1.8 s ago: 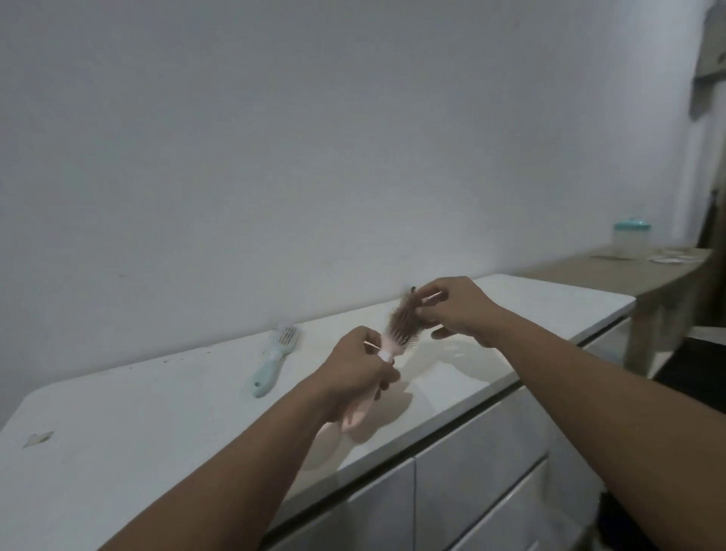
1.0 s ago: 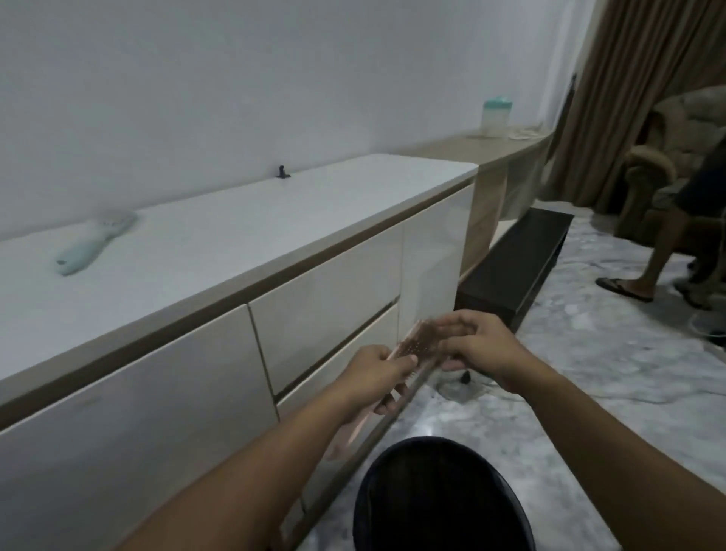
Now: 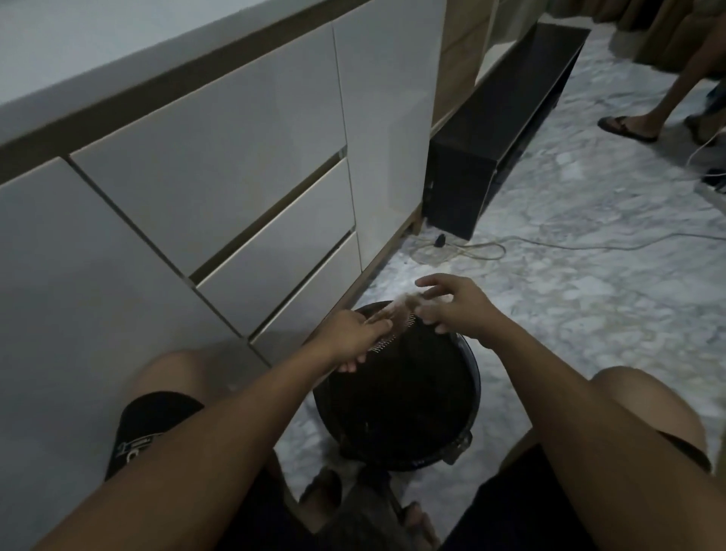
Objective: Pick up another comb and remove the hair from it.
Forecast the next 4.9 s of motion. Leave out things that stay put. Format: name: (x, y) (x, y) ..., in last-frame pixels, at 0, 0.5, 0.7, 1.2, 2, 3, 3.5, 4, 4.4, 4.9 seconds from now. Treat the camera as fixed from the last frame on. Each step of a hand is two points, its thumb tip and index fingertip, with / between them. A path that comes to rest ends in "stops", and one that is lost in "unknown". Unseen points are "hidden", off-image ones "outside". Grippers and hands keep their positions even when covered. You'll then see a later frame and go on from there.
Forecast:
pink hairbrush: (369, 332) (370, 340) (370, 342) (370, 341) (366, 340) (360, 339) (359, 338) (358, 341) stops
clump of brown hair: (403, 311) (408, 319) (409, 319) (409, 318) (404, 319) (412, 319) (397, 322) (391, 321) (408, 321) (396, 328)
left hand: (390, 320)/(372, 344) (394, 324)/(376, 346) (394, 325)/(376, 347) (393, 327)/(373, 351) (383, 309)/(369, 352) (381, 308)/(360, 347) (376, 310)/(365, 343) (375, 325)/(365, 342) (372, 334)/(363, 344) (380, 334)/(374, 346)
right hand: (416, 311)/(416, 287) (430, 304)/(426, 303) (435, 308)/(426, 303) (422, 311)/(414, 309) (411, 310)/(403, 306) (428, 311)/(419, 307) (401, 320)/(401, 314) (408, 328)/(406, 295) (423, 307)/(414, 307) (399, 327)/(386, 312)

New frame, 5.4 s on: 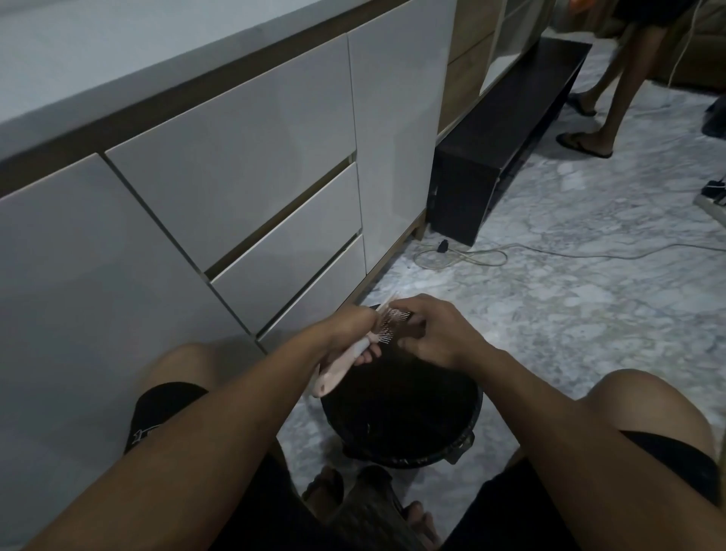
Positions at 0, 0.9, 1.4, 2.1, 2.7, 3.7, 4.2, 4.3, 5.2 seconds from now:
pink hairbrush: (366, 342) (367, 341) (368, 339) (367, 328) (386, 327) (380, 332) (398, 329) (399, 329) (396, 335)
left hand: (373, 332)/(378, 340) (379, 330)/(383, 337) (379, 327)/(383, 332) (375, 321)/(375, 317) (390, 320)/(397, 320) (378, 352)/(383, 330) (402, 353)/(393, 315) (402, 350)/(397, 319) (395, 348)/(399, 342)
right hand: (400, 343)/(387, 310) (403, 324)/(397, 322) (398, 331)/(392, 306) (428, 329)/(421, 323) (423, 325)/(439, 274) (410, 302)/(408, 320) (407, 320)/(420, 313) (408, 318)/(431, 306) (428, 290)/(435, 293)

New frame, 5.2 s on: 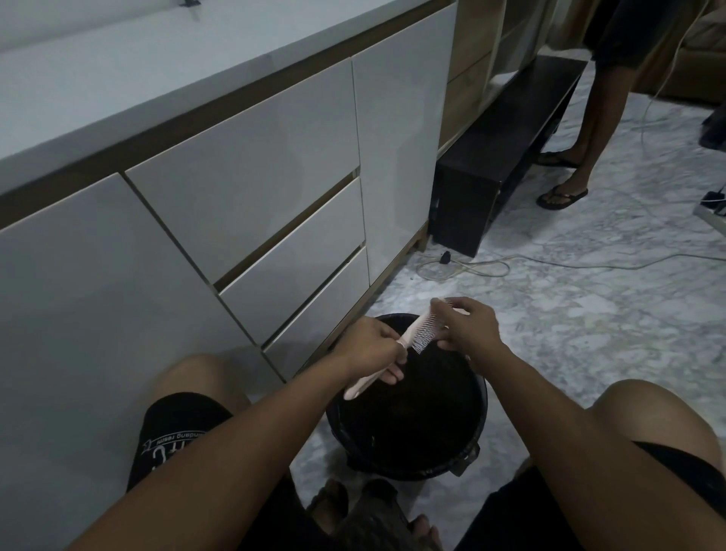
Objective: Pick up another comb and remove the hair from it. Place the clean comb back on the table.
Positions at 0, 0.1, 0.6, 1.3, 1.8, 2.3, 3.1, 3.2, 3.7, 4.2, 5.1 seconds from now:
pink hairbrush: (400, 345) (402, 345) (392, 339) (398, 333) (389, 340) (385, 334) (340, 228) (322, 199) (146, 35) (18, 40) outside
left hand: (400, 358)/(404, 352) (404, 360)/(405, 353) (388, 336)/(394, 346) (397, 335)/(401, 331) (392, 344)/(393, 341) (385, 343)/(384, 338) (341, 246)/(346, 223) (326, 214)/(329, 185) (156, 57)/(125, 29) (21, 51)/outside outside
right hand: (432, 300)/(438, 303) (439, 298)/(442, 307) (400, 336)/(426, 289) (413, 309)/(442, 288) (448, 309)/(446, 316) (429, 310)/(431, 302) (361, 198)/(381, 166) (341, 159)/(360, 124) outside outside (24, 48)/(9, 28)

